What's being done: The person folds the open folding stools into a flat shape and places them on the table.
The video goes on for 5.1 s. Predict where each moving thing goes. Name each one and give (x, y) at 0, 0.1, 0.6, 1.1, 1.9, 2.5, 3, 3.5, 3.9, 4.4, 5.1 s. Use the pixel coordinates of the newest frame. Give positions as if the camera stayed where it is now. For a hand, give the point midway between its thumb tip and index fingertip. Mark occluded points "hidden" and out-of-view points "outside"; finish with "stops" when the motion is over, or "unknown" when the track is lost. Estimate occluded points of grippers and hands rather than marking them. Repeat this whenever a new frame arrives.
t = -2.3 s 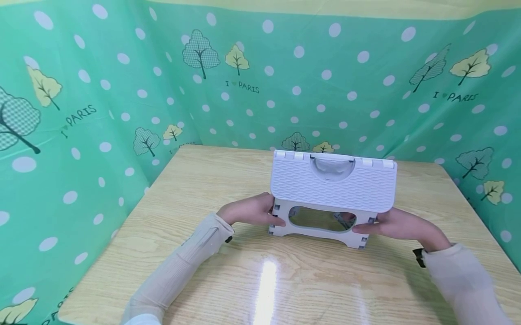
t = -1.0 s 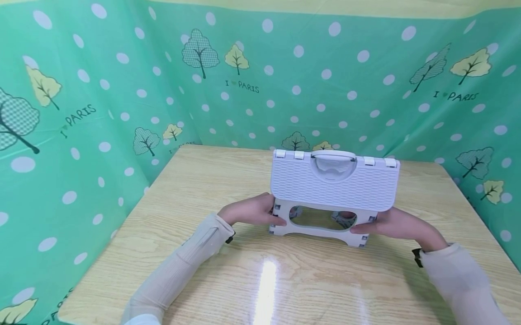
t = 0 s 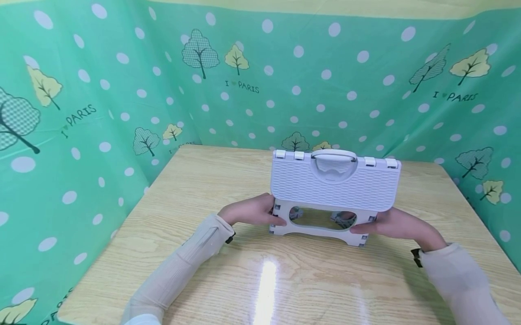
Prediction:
left hand: (287, 214) (287, 214) (287, 215) (287, 215) (288, 214) (286, 216) (287, 217) (288, 213) (289, 214) (289, 214) (278, 209)
right hand: (349, 213) (349, 213) (348, 214) (349, 215) (348, 215) (348, 215) (347, 216) (346, 219) (347, 222) (346, 224) (362, 211)

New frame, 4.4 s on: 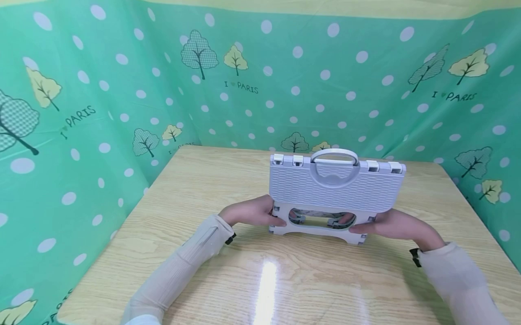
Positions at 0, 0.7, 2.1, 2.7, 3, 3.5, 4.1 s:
left hand: (289, 214) (278, 209) (283, 203) stops
right hand: (346, 225) (362, 212) (357, 207) stops

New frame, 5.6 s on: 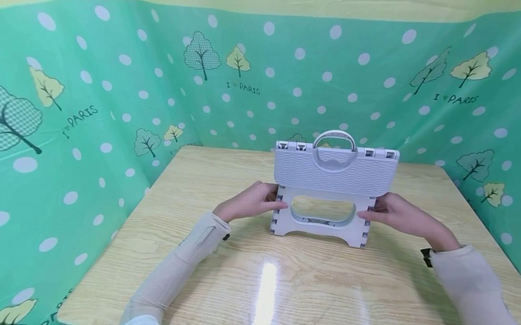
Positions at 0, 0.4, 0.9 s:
white folding step stool: (330, 190) (327, 195) (323, 207)
left hand: (285, 203) (284, 210) (277, 221)
right hand: (356, 204) (355, 208) (357, 227)

